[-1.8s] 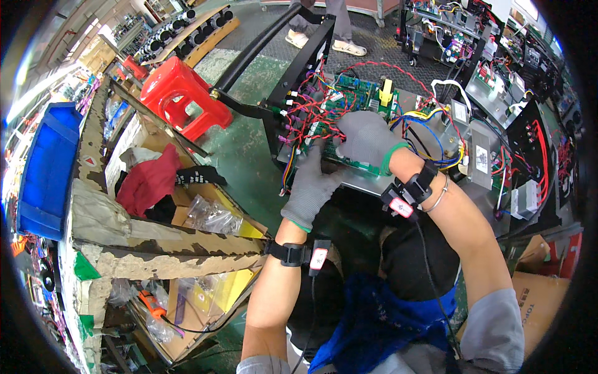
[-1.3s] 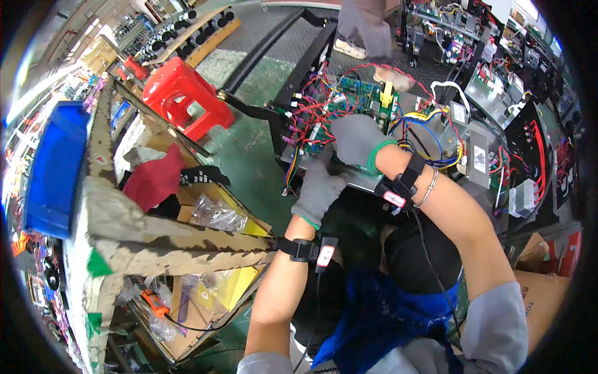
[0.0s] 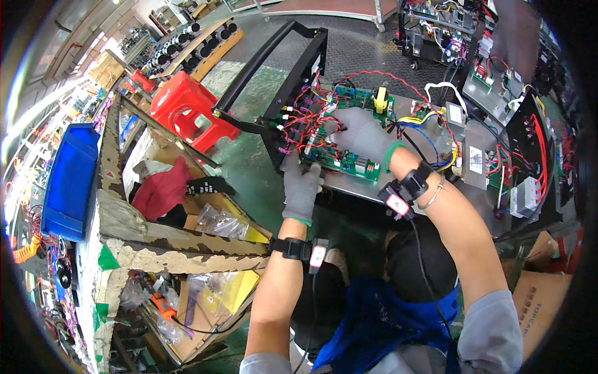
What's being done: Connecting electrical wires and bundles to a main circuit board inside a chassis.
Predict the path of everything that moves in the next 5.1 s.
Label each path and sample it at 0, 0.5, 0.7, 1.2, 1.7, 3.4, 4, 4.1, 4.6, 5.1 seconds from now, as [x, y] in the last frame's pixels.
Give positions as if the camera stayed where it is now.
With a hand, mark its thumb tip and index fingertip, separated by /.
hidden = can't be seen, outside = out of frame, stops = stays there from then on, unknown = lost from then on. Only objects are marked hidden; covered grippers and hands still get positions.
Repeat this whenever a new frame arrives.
twisted red wire with white connector: [327, 120] [324, 110] [324, 117] [322, 118] [308, 128] [292, 130] [289, 131] [291, 131] [287, 132] [291, 127]
left hand: [318, 162]/[301, 150] [305, 152]/[310, 154] [323, 151]/[326, 152] [328, 141]/[327, 150] [303, 149]/[307, 152] [287, 164]/[273, 158] stops
right hand: [335, 136]/[336, 131] [335, 118]/[337, 114] [338, 125]/[338, 122] [337, 122]/[340, 115] [319, 134]/[328, 127] [305, 132]/[315, 137] [302, 133]/[313, 134] [302, 134]/[314, 134] [301, 135]/[311, 131] [304, 133]/[311, 128]

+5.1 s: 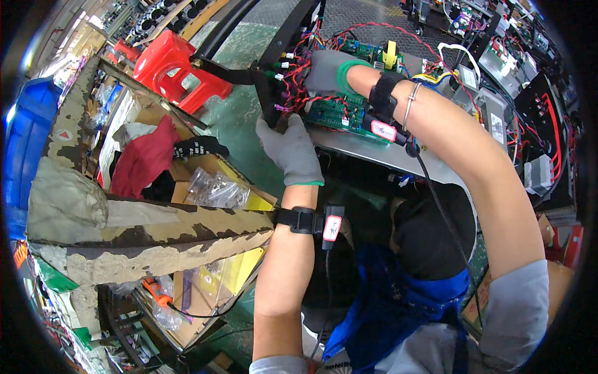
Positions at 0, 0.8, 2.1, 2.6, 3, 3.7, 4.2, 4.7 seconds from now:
twisted red wire with white connector: [299, 75] [316, 79] stops
red wire pair with white plug: hidden hidden [331, 49] [308, 66] [310, 55] [328, 57] [312, 57] [309, 66]
left hand: [293, 116]/[272, 112] [292, 136]/[271, 132] [298, 108]/[300, 108] [297, 112]/[297, 113] [327, 120]/[312, 123] [326, 121]/[288, 108] [327, 124]/[308, 110] [329, 112]/[331, 111]
right hand: [312, 84]/[318, 79] [333, 74]/[336, 69] [354, 67]/[362, 60] [323, 80]/[320, 76] [308, 48]/[305, 59] [354, 56]/[347, 51] [333, 82]/[328, 74] [329, 101]/[327, 96]

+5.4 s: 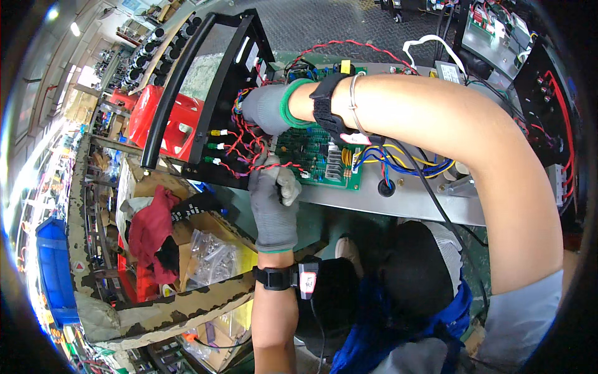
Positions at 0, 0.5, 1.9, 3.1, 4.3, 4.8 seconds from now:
red wire pair with white plug: [241, 127] [243, 126] [241, 125] [231, 122] [234, 126] [257, 109]
left hand: [273, 165]/[272, 149] [274, 161]/[276, 157] [226, 198]/[203, 192] [240, 179]/[216, 169] [243, 179]/[214, 171] [248, 182]/[209, 186]
right hand: [274, 123]/[267, 120] [277, 125]/[267, 123] [270, 129]/[267, 118] [263, 128]/[255, 117] [262, 134]/[256, 123] [271, 125]/[268, 121]

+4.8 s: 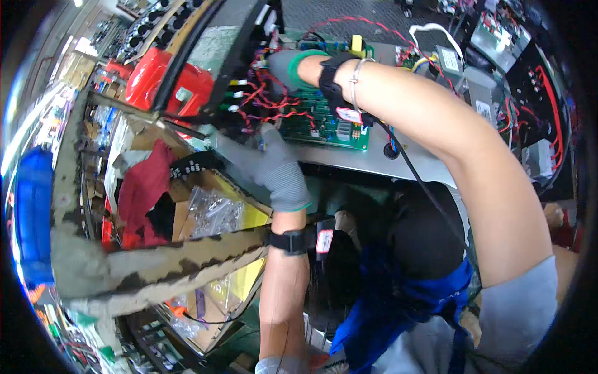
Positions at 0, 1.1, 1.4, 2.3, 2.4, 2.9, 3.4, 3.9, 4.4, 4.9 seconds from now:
multicolored wire bundle with white connector: hidden [276, 168] [277, 134] [259, 162] [259, 159] [257, 158] [259, 130] [240, 129] [236, 122] [237, 118]
red wire pair with white plug: [263, 78] [253, 88] [253, 88] [253, 88] [253, 88] hidden hidden hidden hidden hidden
left hand: [255, 139]/[214, 143] [246, 162]/[259, 146] [255, 157]/[272, 142] [280, 155]/[294, 150] [279, 158]/[294, 152] [283, 155]/[300, 162] [279, 127]/[270, 137] [265, 127]/[261, 127] [260, 121]/[252, 134] [258, 122]/[256, 131]
right hand: [275, 95]/[271, 91] [295, 175]/[306, 180] [288, 161]/[301, 163] [299, 177]/[299, 163] [295, 151]/[300, 146] [271, 132]/[275, 139] [267, 124]/[275, 133] [310, 181]/[301, 167] [311, 181]/[288, 152] [303, 190]/[281, 164]

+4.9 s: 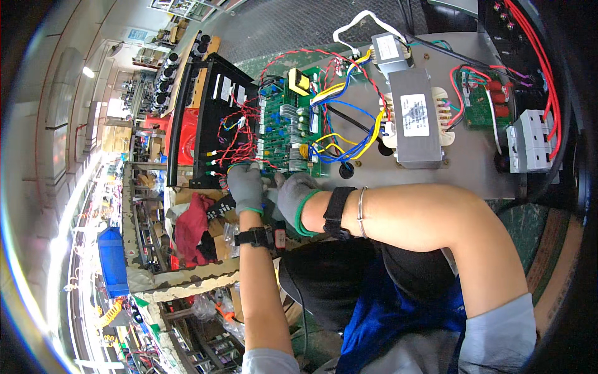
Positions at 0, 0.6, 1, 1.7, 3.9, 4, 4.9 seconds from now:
multicolored wire bundle with white connector: [242, 163] [245, 163] [249, 160] [249, 165] [255, 162] [255, 163] [259, 160]
left hand: [256, 163]/[258, 170] [264, 164]/[261, 170] [264, 160]/[262, 163] [268, 176]/[260, 166] [286, 178]/[266, 152] [284, 178]/[265, 153] [282, 164]/[272, 153]
right hand: [302, 213]/[282, 193] [274, 180]/[268, 171] [283, 151]/[282, 144] [275, 151]/[276, 147] [266, 141]/[270, 115] [265, 143]/[268, 117] [272, 137]/[277, 121]

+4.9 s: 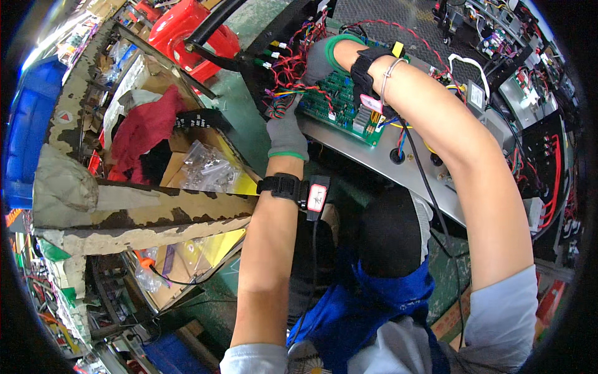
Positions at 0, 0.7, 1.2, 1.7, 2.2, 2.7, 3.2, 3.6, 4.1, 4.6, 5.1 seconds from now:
red wire pair with white plug: hidden hidden [322, 52] [322, 47] [328, 58] [333, 53] [335, 53] [323, 47] [337, 58] [338, 61] [323, 63]
thin yellow and blue wires with white plug: [314, 38] [314, 38] [314, 38] [314, 38] [314, 38] [326, 37] [328, 39] [335, 53] [341, 48] [346, 44] [315, 24]
left hand: [299, 111]/[296, 94] [293, 128]/[291, 93] [313, 127]/[309, 120] [360, 74]/[358, 60] [348, 74]/[342, 66] [385, 84]/[370, 66] [335, 75]/[325, 68] [337, 74]/[300, 69] [313, 56]/[337, 82] [310, 53]/[330, 47] [340, 55]/[339, 42]
right hand: [309, 80]/[318, 69] [314, 82]/[329, 76] [372, 59]/[367, 52] [325, 54]/[324, 45] [336, 63]/[342, 60] [343, 53]/[350, 53] [349, 62]/[353, 57] [338, 33]/[335, 26] [352, 64]/[351, 57] [361, 75]/[364, 69] [318, 18]/[322, 33]

